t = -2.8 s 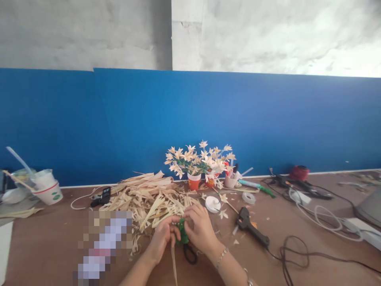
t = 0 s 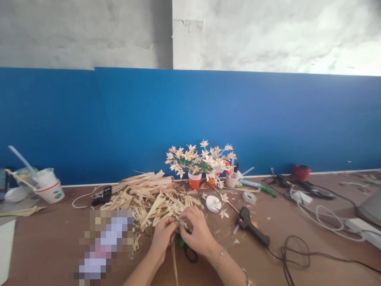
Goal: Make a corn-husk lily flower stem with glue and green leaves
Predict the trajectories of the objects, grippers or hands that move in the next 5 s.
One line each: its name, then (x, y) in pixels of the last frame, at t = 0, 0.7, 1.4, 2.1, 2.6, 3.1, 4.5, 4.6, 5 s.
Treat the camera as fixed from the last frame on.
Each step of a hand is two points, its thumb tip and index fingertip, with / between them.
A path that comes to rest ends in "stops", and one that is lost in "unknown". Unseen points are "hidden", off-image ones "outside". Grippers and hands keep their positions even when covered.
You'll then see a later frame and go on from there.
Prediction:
corn-husk lily stem with green tape: (182, 226) (182, 229) stops
left hand: (179, 221)/(175, 229) (180, 225)/(179, 229) (185, 230)/(186, 226) (181, 220)/(179, 226) (180, 220)/(177, 227) (181, 222)/(180, 225) (181, 223)/(182, 222) (181, 224)/(181, 224) (182, 224)/(181, 230)
right hand: (185, 226)/(180, 221) (185, 222)/(181, 225) (186, 232)/(187, 235) (184, 216)/(182, 220) (185, 227)/(180, 219) (186, 225)/(183, 225) (187, 226)/(183, 226) (188, 228)/(184, 228) (188, 232)/(186, 232)

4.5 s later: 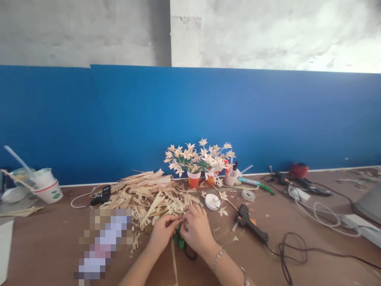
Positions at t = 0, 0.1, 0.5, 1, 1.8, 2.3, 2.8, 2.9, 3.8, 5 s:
right hand: (187, 224)/(183, 224) (187, 226)/(183, 226) (187, 230)/(185, 230) (185, 222)/(183, 222) (185, 222)/(182, 224) (183, 230)/(185, 233) (184, 225)/(181, 219) (184, 224)/(181, 220) (185, 221)/(182, 222) (183, 230)/(183, 230)

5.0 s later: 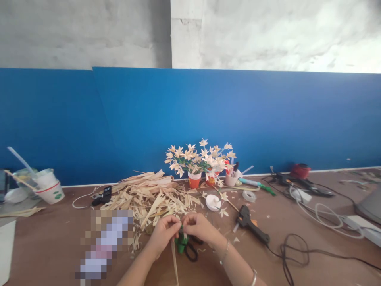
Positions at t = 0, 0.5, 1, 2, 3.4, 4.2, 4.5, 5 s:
right hand: (184, 231)/(184, 231) (187, 222)/(185, 224) (186, 223)/(183, 225) (185, 228)/(183, 229) (185, 226)/(183, 227) (184, 223)/(182, 228) (185, 230)/(183, 234) (185, 227)/(183, 228)

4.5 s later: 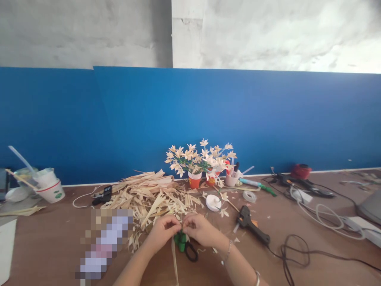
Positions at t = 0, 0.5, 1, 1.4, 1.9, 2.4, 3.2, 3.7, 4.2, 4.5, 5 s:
left hand: (181, 227)/(180, 231) (179, 224)/(178, 229) (180, 226)/(180, 229) (178, 223)/(176, 224) (179, 218)/(178, 224) (182, 227)/(178, 233) (185, 226)/(182, 231) (182, 221)/(181, 225) (182, 222)/(182, 224) stops
right hand: (185, 230)/(183, 234) (185, 226)/(183, 228) (185, 229)/(183, 232) (182, 227)/(182, 230) (181, 223)/(180, 227) (179, 224)/(176, 224) (180, 218)/(184, 221) (180, 218)/(182, 222) (182, 218)/(184, 222) (217, 213)/(216, 217) (257, 229)/(252, 218)

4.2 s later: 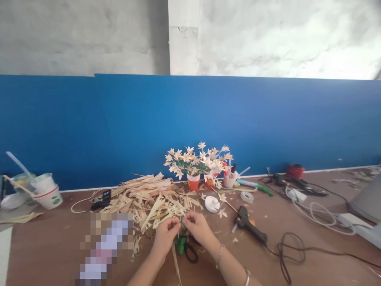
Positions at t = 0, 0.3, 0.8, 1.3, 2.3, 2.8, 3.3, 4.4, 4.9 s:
black hot glue gun: (247, 222) (247, 222) (245, 218) (242, 209) (197, 228) (195, 230) (195, 229) (196, 231) (223, 208)
right hand: (182, 221)/(184, 224) (215, 214)/(214, 218) (255, 229)/(249, 219) (245, 217)/(241, 210) (199, 234)/(200, 236) (199, 235)/(198, 237) (199, 236)/(198, 237) (201, 237)/(200, 236) (227, 218)/(228, 211)

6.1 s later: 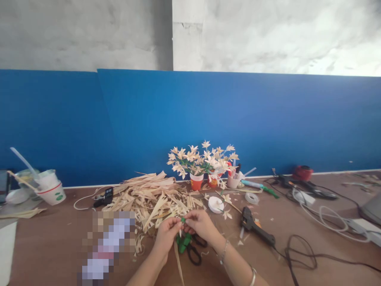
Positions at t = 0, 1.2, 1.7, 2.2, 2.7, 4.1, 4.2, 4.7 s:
corn-husk lily stem with green tape: (183, 229) (181, 229) (181, 230) (182, 231) (184, 229) (182, 222) stops
black-handled scissors: (193, 247) (193, 247) (193, 247) (193, 247) (193, 247) (193, 247) (193, 247) (196, 235)
left hand: (184, 222)/(183, 224) (178, 222)/(180, 224) (177, 222)/(179, 225) (180, 223)/(181, 227) (180, 223)/(183, 221) (177, 216)/(177, 215) stops
right hand: (183, 220)/(184, 221) (180, 220)/(182, 222) (180, 221)/(181, 222) (183, 221)/(184, 225) (186, 220)/(187, 223) (194, 226)/(197, 231) (197, 242)/(197, 241) (204, 241)/(198, 233)

